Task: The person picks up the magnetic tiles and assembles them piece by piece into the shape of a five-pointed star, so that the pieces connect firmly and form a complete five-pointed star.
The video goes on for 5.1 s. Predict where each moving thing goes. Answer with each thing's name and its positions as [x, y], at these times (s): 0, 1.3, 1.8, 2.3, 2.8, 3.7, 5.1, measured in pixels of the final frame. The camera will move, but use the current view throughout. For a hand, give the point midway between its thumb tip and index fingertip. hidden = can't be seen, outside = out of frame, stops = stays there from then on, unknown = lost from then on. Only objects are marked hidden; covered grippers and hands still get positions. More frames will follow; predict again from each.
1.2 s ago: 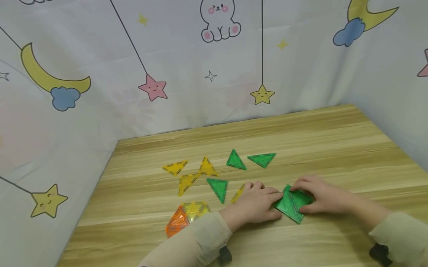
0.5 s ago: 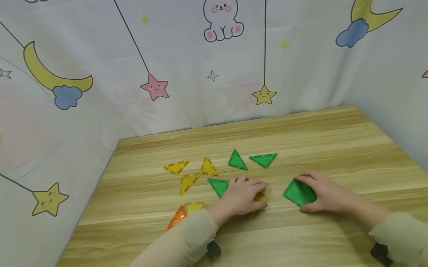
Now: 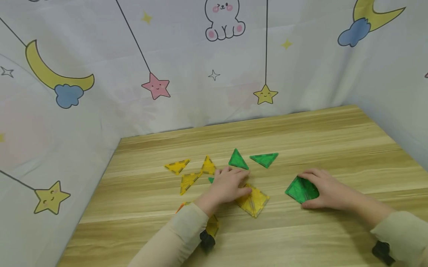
green triangular magnetic tile: [237, 160] [242, 163] [252, 165] stops
green triangular magnetic tile: [211, 180] [211, 180] [211, 180] [211, 180] [211, 180] [229, 180] [226, 171]
yellow triangular magnetic tile: [209, 167] [209, 167] [209, 167] [209, 167] [210, 166] [208, 165] [219, 173]
yellow two-tile magnetic square: [253, 200] [253, 200] [253, 200] [253, 200] [253, 200] [253, 200] [236, 190]
left hand: [247, 179] [238, 170] [247, 174] [242, 170] [213, 163] [205, 163] [225, 173]
right hand: [293, 189] [262, 169] [259, 170] [256, 167] [237, 171] [230, 180] [231, 186]

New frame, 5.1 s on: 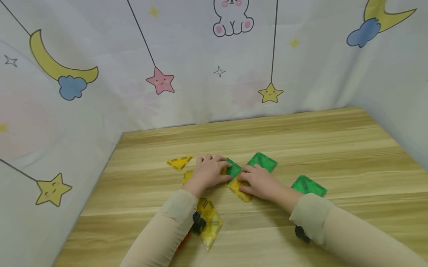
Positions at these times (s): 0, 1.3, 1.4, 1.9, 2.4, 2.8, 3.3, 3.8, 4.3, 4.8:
green triangular magnetic tile: [233, 168] [229, 165] [228, 165] [226, 162] [226, 162] [226, 162] [226, 162] [226, 162] [226, 162] [222, 156]
yellow triangular magnetic tile: [224, 171] [220, 168] [217, 166] [214, 161] stops
yellow triangular magnetic tile: [179, 162] [179, 162] [179, 162] [183, 163] [169, 171] [164, 178] [163, 175] [172, 178] [183, 178] [181, 178]
yellow two-tile magnetic square: [241, 188] [265, 201] [264, 200] [259, 198] stops
left hand: [228, 170] [222, 166] [217, 165] [184, 163] [169, 172] [164, 180] [161, 175] [169, 178] [180, 179] [186, 180]
right hand: [234, 184] [254, 196] [254, 194] [233, 184] [207, 180] [193, 177] [193, 183] [194, 176] [194, 178] [205, 172]

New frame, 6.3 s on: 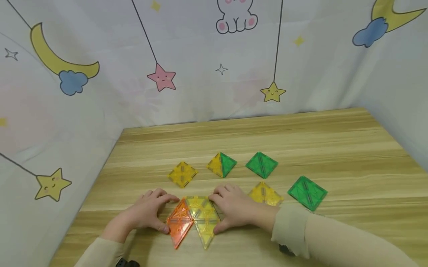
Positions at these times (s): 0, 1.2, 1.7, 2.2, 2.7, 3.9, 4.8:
orange and yellow magnetic tile assembly: [194, 219] [214, 209] [214, 208] [213, 208] [213, 208] [212, 209] [212, 205]
left hand: [173, 212] [192, 209] [192, 209] [192, 209] [196, 204] [198, 201] [205, 197]
right hand: [207, 212] [229, 205] [227, 203] [214, 189] [209, 189] [211, 195] [215, 193]

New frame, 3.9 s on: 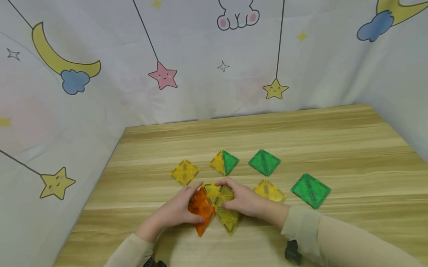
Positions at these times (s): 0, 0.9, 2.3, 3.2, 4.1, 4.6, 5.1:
green triangular magnetic tile: [230, 162] [230, 162] [230, 162] [230, 162] [229, 167] [227, 167] [224, 173]
yellow triangular magnetic tile: [218, 162] [218, 162] [218, 162] [218, 162] [216, 168] [214, 167] [213, 173]
orange and yellow magnetic tile assembly: [215, 207] [215, 203] [216, 211] [218, 215] stops
left hand: [201, 199] [208, 196] [211, 202] [208, 173] [215, 168] [213, 167] [208, 162]
right hand: [214, 193] [218, 191] [214, 201] [224, 173] [225, 166] [223, 165] [221, 163]

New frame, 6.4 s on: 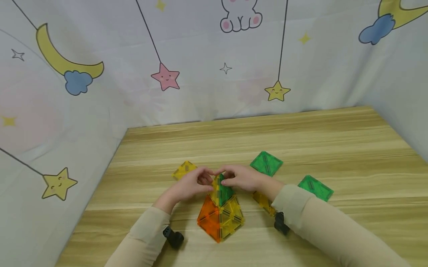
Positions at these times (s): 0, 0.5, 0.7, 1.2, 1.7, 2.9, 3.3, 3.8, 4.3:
green triangular magnetic tile: [225, 191] [226, 190] [226, 190] [207, 205] stops
yellow triangular magnetic tile: [216, 191] [215, 190] [216, 190] [199, 204] stops
yellow triangular magnetic tile: [180, 172] [182, 174] [182, 174] [179, 187] [174, 194] [169, 195] [172, 193] [189, 207] [197, 214]
yellow triangular magnetic tile: [191, 167] [194, 171] [193, 172] [192, 184] [186, 192] [181, 194] [184, 190] [198, 200] [203, 205]
left hand: [211, 181] [191, 172] [185, 173] [183, 187] [176, 196] [169, 192] [170, 187] [179, 200] [183, 204]
right hand: [214, 176] [216, 176] [216, 175] [202, 176] [185, 187] [183, 189] [178, 179] [186, 187] [192, 185]

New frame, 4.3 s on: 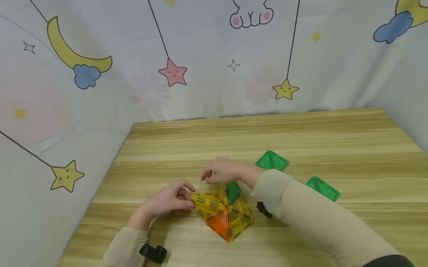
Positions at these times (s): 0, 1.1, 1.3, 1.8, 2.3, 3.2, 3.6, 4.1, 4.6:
green triangular magnetic tile: [233, 193] [236, 173] [234, 169] stops
yellow triangular magnetic tile: [222, 192] [226, 172] [225, 168] stops
yellow triangular magnetic tile: [206, 209] [212, 191] [211, 188] stops
yellow triangular magnetic tile: [212, 200] [216, 183] [216, 179] stops
yellow two-tile magnetic square: [277, 191] [277, 191] [277, 191] [279, 198] [279, 206] [284, 215] [284, 215] [282, 211] [266, 205]
orange and yellow magnetic tile assembly: [229, 220] [232, 199] [231, 194] [237, 190] stops
left hand: [192, 199] [205, 181] [205, 177] [206, 174] [207, 170] [262, 206] [262, 209] [261, 205] [246, 191]
right hand: [201, 180] [226, 158] [233, 159] [266, 188] [270, 200] [276, 209] [275, 210] [274, 204] [262, 193]

